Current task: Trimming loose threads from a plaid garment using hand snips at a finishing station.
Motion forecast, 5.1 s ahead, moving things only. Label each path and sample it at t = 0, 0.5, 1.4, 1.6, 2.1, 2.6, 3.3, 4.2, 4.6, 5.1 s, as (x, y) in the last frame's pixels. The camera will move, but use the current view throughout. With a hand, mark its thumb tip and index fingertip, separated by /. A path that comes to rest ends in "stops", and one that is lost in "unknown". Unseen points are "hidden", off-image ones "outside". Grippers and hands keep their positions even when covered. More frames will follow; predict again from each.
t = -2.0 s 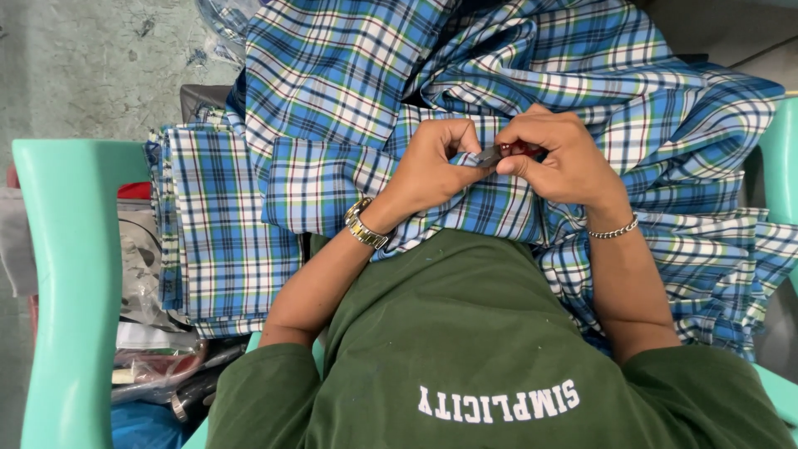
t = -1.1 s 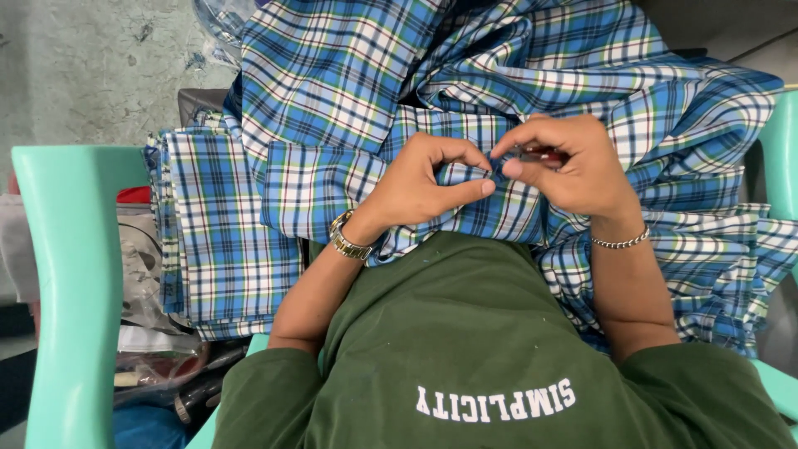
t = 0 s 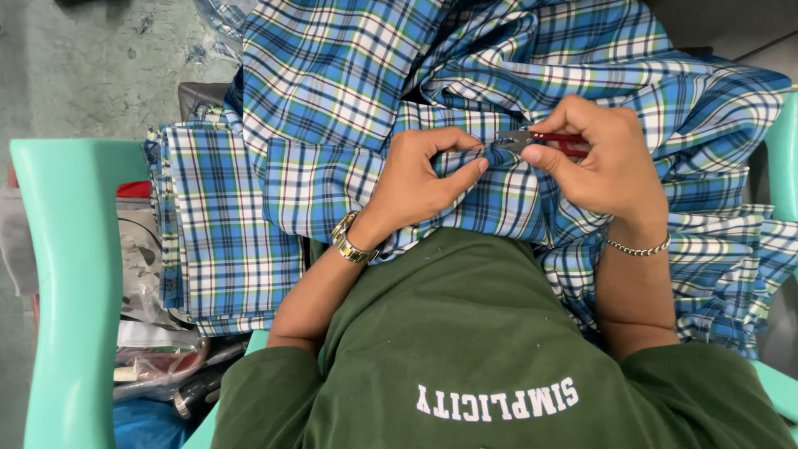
red-handled thread snips: (542, 142) (533, 149) (525, 162) (522, 164) (515, 160) (507, 162) (523, 131) (690, 31) (735, 34) outside
blue plaid garment: (480, 125) (481, 127) (479, 126) (479, 126) (475, 126) (474, 125) (477, 126) (564, 98) (578, 71) (581, 110)
left hand: (487, 160)/(486, 163) (488, 164)/(487, 164) (483, 159)/(480, 163) (486, 159)/(480, 165) (481, 163)/(477, 167) (487, 167)/(482, 175) (491, 163)/(480, 163) outside outside (668, 28)/(677, 20)
right hand: (522, 150)/(540, 143) (509, 156)/(534, 153) (504, 170)/(513, 160) (501, 172)/(511, 161) (498, 166)/(507, 158) (488, 165)/(497, 157) (505, 137)/(501, 126) (599, 55)/(661, 47) outside/(729, 48) (688, 12)/(763, 55)

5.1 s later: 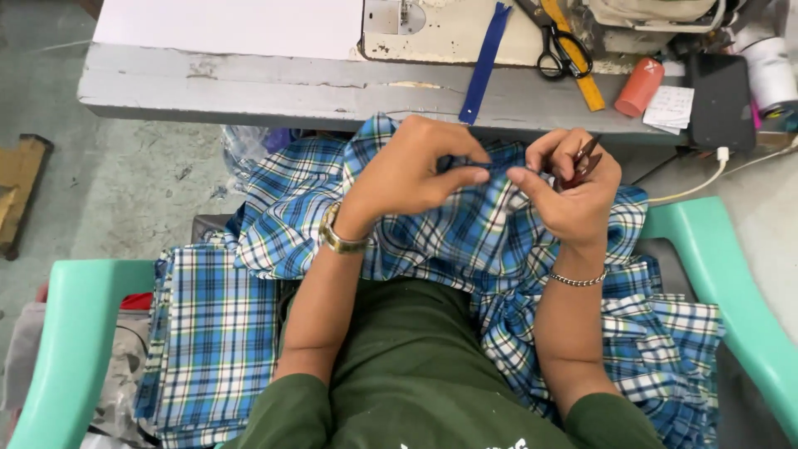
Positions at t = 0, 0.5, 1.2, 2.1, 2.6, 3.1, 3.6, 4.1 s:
red-handled thread snips: (579, 168) (600, 150) (491, 176) (475, 173) (480, 175) (480, 178) (477, 179) (496, 177)
blue plaid garment: (455, 224) (450, 230) (431, 227) (427, 226) stops
left hand: (486, 174)/(489, 170) (449, 193)/(433, 185) (461, 162)/(451, 172) (455, 163)/(454, 171) (450, 165)/(452, 170) (457, 176)/(457, 180) (460, 183)/(453, 191) (445, 175)/(450, 178)
right hand: (511, 164)/(564, 186) (540, 141)/(575, 162) (477, 179)/(486, 192) (469, 176)/(467, 192) (479, 179)/(470, 194) (469, 184)/(479, 201) (473, 181)/(475, 194) (484, 181)/(489, 190)

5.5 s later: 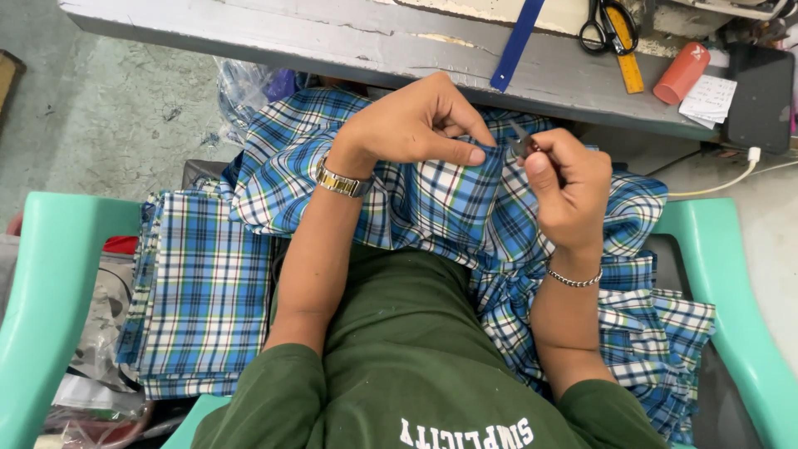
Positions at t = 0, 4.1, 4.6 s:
blue plaid garment: (451, 200) (487, 214) (462, 209)
left hand: (490, 159)/(497, 167) (462, 155)/(460, 152) (449, 149)/(443, 149)

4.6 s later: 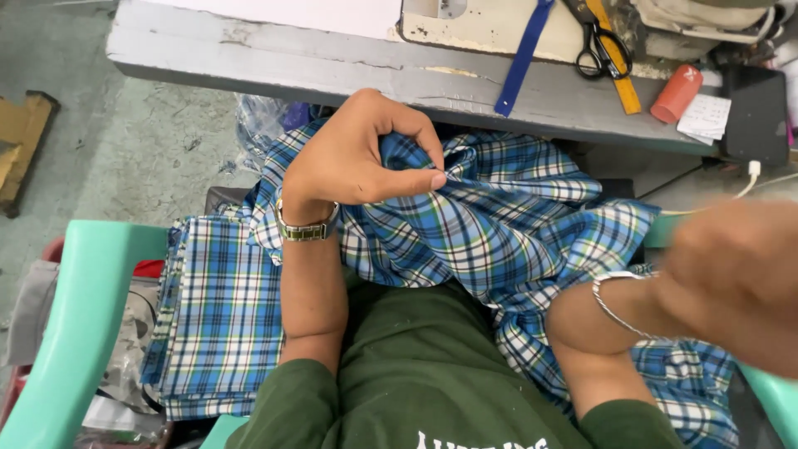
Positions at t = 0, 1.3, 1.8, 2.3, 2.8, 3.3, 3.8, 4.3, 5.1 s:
red-handled thread snips: hidden (514, 139) (497, 150) (490, 156) (482, 154) (481, 153) (475, 155) (473, 154) (480, 147)
blue plaid garment: (468, 224) (440, 223) (444, 224) (442, 226) stops
left hand: (453, 170)/(448, 171) (451, 147)/(451, 148) (463, 156)/(463, 158) (467, 161)/(464, 167) (467, 173)/(442, 177) (467, 176)/(432, 169) (464, 178)/(417, 159) (465, 179)/(422, 162) (460, 173)/(426, 162)
right hand: (629, 270)/(745, 253) (495, 148)/(502, 138) (481, 171)/(487, 146) (475, 173)/(481, 158) (471, 174)/(473, 153) (467, 170)/(471, 155) (459, 173)/(462, 157) (457, 171)/(462, 155) (467, 161)/(468, 153)

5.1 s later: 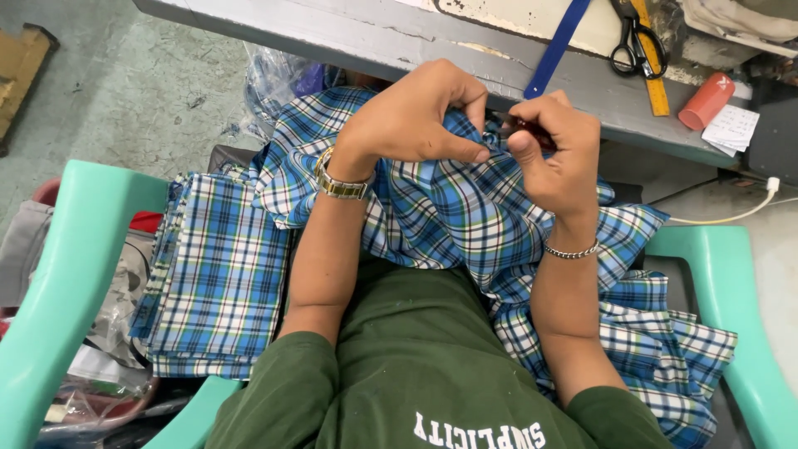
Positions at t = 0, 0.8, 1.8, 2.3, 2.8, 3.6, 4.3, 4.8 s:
red-handled thread snips: (525, 128) (581, 156) (595, 160) (591, 155) (585, 150) (623, 132) (556, 121) (546, 123)
blue plaid garment: (465, 206) (478, 188) (485, 199) (457, 190) (486, 195) (490, 200) (471, 192) (470, 199)
left hand: (496, 155)/(463, 139) (469, 76)/(444, 94) (440, 82)/(431, 92) (369, 68)/(366, 75) (505, 143)/(512, 87) (539, 130)/(483, 132) (514, 98)/(500, 109) (517, 123)/(489, 130)
right hand: (512, 141)/(507, 135) (546, 148)/(549, 172) (540, 163)/(542, 153) (483, 139)/(490, 139) (540, 138)/(541, 158) (588, 109)/(583, 122) (530, 115)/(556, 98) (516, 117)/(556, 100)

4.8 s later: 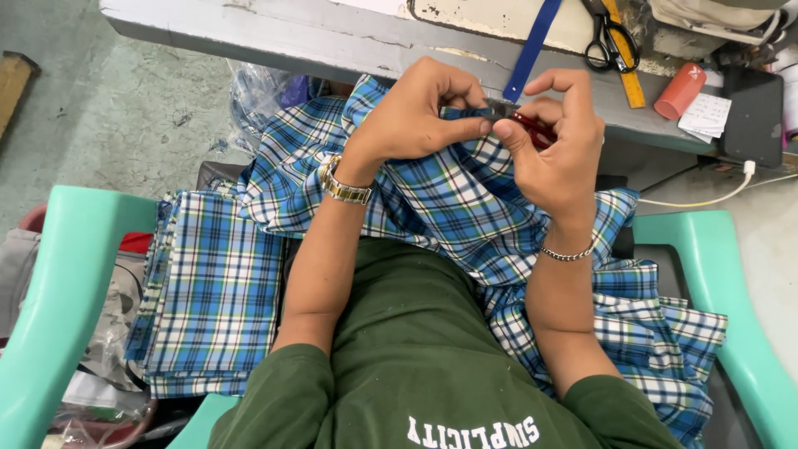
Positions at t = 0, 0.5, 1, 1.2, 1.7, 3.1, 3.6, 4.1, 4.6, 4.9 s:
red-handled thread snips: (522, 121) (520, 125) (518, 128) (517, 129) (517, 130) (556, 120) (552, 123) (564, 124) (561, 123) (567, 129)
left hand: (496, 123)/(469, 131) (495, 132)/(468, 135) (501, 139)/(465, 140) (503, 144)/(474, 146) (495, 145)/(480, 147) (480, 130)/(491, 135) (465, 98)/(457, 111) (529, 144)/(528, 117) (521, 135)/(495, 139) (515, 128)/(493, 132)
right hand: (493, 118)/(531, 98) (491, 129)/(529, 104) (490, 134)/(525, 104) (489, 135)/(521, 107) (492, 136)/(519, 111) (538, 115)/(536, 99) (522, 117)/(535, 132) (534, 118)/(547, 130) (532, 115)/(545, 124) (537, 115)/(551, 109)

